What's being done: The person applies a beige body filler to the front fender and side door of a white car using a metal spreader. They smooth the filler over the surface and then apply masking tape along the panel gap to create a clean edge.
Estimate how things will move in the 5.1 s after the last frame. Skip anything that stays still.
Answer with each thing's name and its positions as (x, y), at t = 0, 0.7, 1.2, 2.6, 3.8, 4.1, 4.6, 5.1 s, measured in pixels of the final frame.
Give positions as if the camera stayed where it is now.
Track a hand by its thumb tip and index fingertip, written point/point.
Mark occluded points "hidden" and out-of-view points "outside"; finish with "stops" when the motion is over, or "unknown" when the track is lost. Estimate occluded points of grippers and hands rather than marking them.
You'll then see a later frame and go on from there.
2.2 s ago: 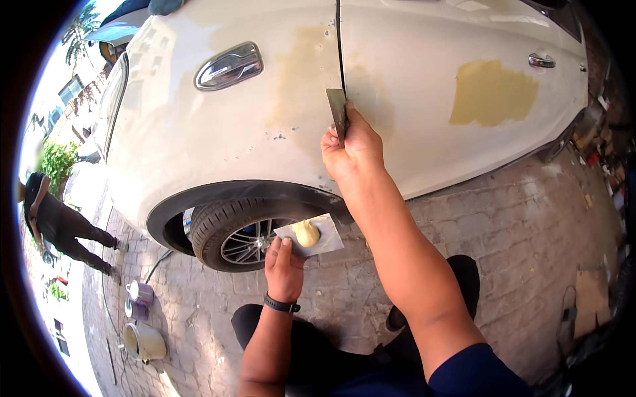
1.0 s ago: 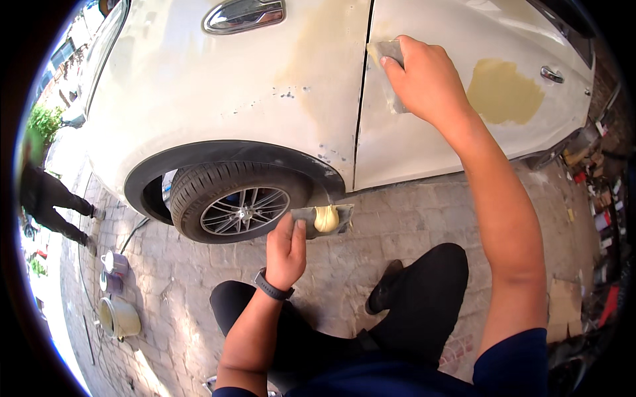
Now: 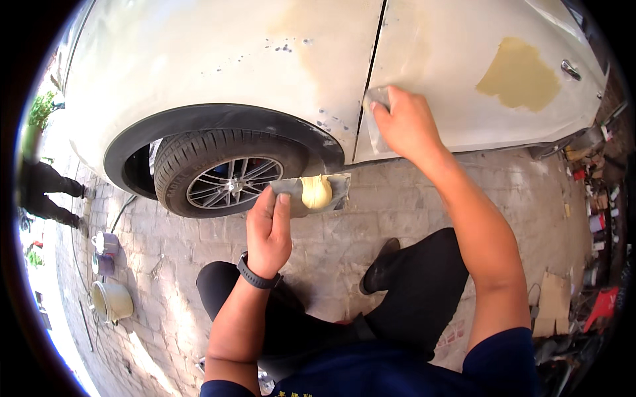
metal filler spreader: (376, 119) (380, 80) outside outside outside outside outside (425, 13)
rectangular metal filler palette blade: (311, 195) (312, 199) (307, 195) (316, 196) (320, 199) stops
left hand: (284, 193)/(294, 187) (288, 200)/(297, 197) (282, 196)/(290, 197) (291, 194)/(301, 192) (295, 197)/(304, 195) stops
right hand: (377, 102)/(389, 105) (382, 63)/(397, 73) outside outside outside outside outside outside

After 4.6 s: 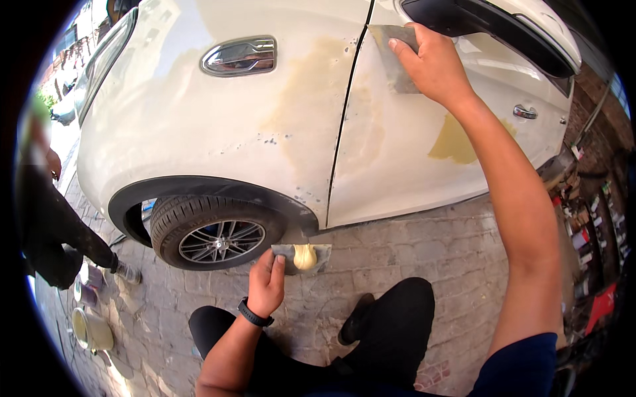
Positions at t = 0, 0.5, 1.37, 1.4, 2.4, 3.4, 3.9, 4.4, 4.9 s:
metal filler spreader: (396, 59) (382, 103) (325, 105) (325, 101) (375, 137) (317, 262) (320, 261) (349, 38) (311, 80)
rectangular metal filler palette blade: (301, 259) (299, 259) (294, 259) (294, 259) (289, 259) (291, 252) (296, 246) (286, 255) (276, 252)
left hand: (281, 256)/(288, 254) (281, 256)/(288, 255) (278, 258)/(280, 259) (279, 258)/(281, 258) (271, 257)/(280, 255) (275, 260)/(286, 256) (279, 252)/(291, 247) (264, 261)/(275, 257) (251, 258)/(262, 258)
right hand: (392, 43)/(401, 36) (377, 91)/(386, 87) (345, 96)/(336, 96) (344, 94)/(335, 95) (376, 125)/(370, 115) (322, 278)/(312, 268) (326, 275)/(314, 267) (364, 52)/(348, 37) (322, 94)/(308, 82)

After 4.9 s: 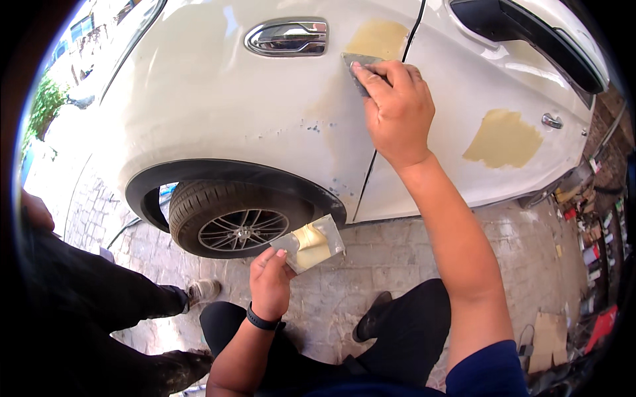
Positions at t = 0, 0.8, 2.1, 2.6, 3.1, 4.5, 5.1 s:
metal filler spreader: (362, 69) (333, 210) (338, 93) (318, 184) (317, 256) (365, 211) (392, 168)
rectangular metal filler palette blade: (308, 245) (290, 234) (296, 232) (269, 232) (297, 225) (318, 218) (323, 184)
left hand: (281, 250)/(293, 250) (267, 245)/(278, 237) (268, 245)/(281, 236) (246, 245)/(258, 233) (268, 235)/(281, 230) (295, 225)/(307, 223) (292, 194)/(306, 195)
right hand: (371, 85)/(359, 71) (345, 221)/(334, 208) (348, 105)/(337, 94) (320, 194)/(309, 185) (336, 257)/(317, 249) (374, 224)/(366, 211) (400, 182)/(396, 173)

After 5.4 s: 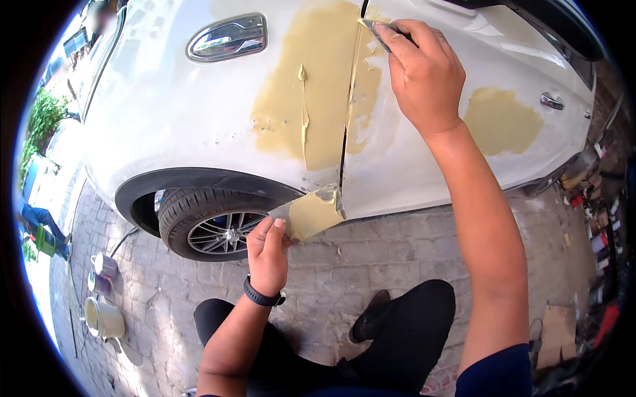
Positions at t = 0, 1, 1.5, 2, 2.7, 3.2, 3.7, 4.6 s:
metal filler spreader: (380, 32) (357, 207) (309, 221) (297, 100) (348, 203) (356, 228) (369, 225) (333, 14)
rectangular metal filler palette blade: (308, 214) (308, 211) (273, 203) (242, 213) (251, 226) (325, 239) (319, 226) (297, 228)
left hand: (279, 221)/(293, 217) (284, 216)/(297, 212) (247, 211)/(262, 216) (215, 225)/(227, 226) (221, 239)/(230, 233) (299, 226)/(313, 224) (295, 226)/(312, 220) (273, 232)/(291, 233)
right hand: (399, 49)/(380, 29) (361, 218)/(351, 204) (328, 228)/(307, 218) (315, 106)/(288, 93) (337, 211)/(332, 207) (369, 231)/(351, 212) (385, 214)/(380, 200) (349, 28)/(334, 13)

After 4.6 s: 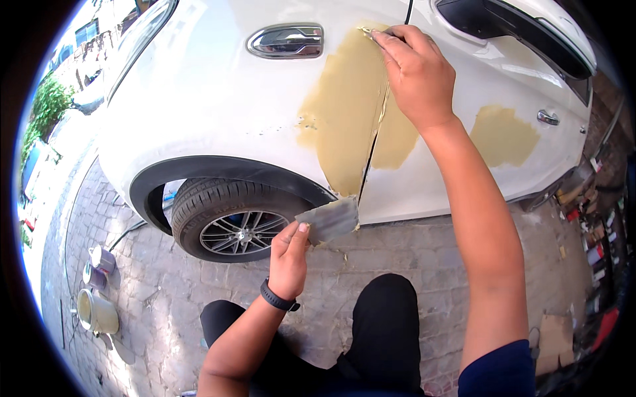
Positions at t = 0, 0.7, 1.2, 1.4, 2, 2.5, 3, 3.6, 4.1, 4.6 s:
metal filler spreader: (378, 36) (371, 155) (364, 204) (362, 217) (411, 228) (395, 186) (413, 61) (387, 169) (374, 213) (380, 239)
rectangular metal filler palette blade: (327, 221) (298, 220) (291, 234) (311, 239) (345, 215) (361, 228) (347, 224) (319, 233) (323, 237) (339, 236)
left hand: (304, 224)/(320, 226) (271, 231)/(284, 232) (265, 243)/(277, 238) (287, 238)/(296, 237) (319, 213)/(334, 209) (347, 233)/(356, 228) (327, 226)/(335, 231) (296, 239)/(306, 242) (304, 240)/(312, 241) (309, 222)/(323, 218)
right hand: (389, 49)/(379, 35) (357, 165)/(352, 159) (349, 211)/(347, 207) (364, 227)/(363, 217) (426, 218)/(418, 208) (414, 174)/(408, 163) (421, 75)/(407, 54) (370, 171)/(370, 165) (371, 218)/(368, 210) (383, 243)/(369, 233)

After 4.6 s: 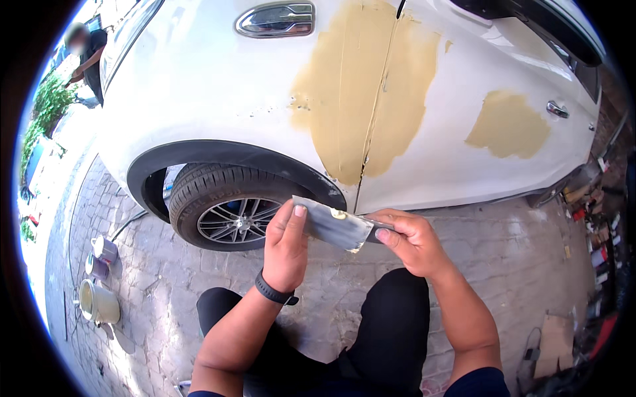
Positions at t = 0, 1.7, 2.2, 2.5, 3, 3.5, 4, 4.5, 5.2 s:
metal filler spreader: (377, 229) (346, 145) (333, 193) (352, 201) (340, 195) (341, 189) (333, 206) (340, 225) (347, 210)
rectangular metal filler palette blade: (333, 224) (269, 200) (267, 203) (263, 200) (261, 203) (262, 199) (277, 218) (285, 211) (289, 233)
left hand: (301, 209)/(316, 205) (237, 210)/(247, 203) (232, 212)/(241, 204) (230, 209)/(240, 201) (227, 211)/(239, 205) (228, 206)/(239, 199) (250, 209)/(263, 206) (261, 208)/(273, 204) (284, 233)/(283, 231)
right hand: (380, 234)/(365, 222) (342, 153)/(332, 139) (325, 200)/(324, 185) (349, 210)/(354, 195) (331, 202)/(344, 185) (339, 204)/(345, 184) (337, 214)/(334, 201) (343, 226)/(342, 215) (354, 213)/(355, 204)

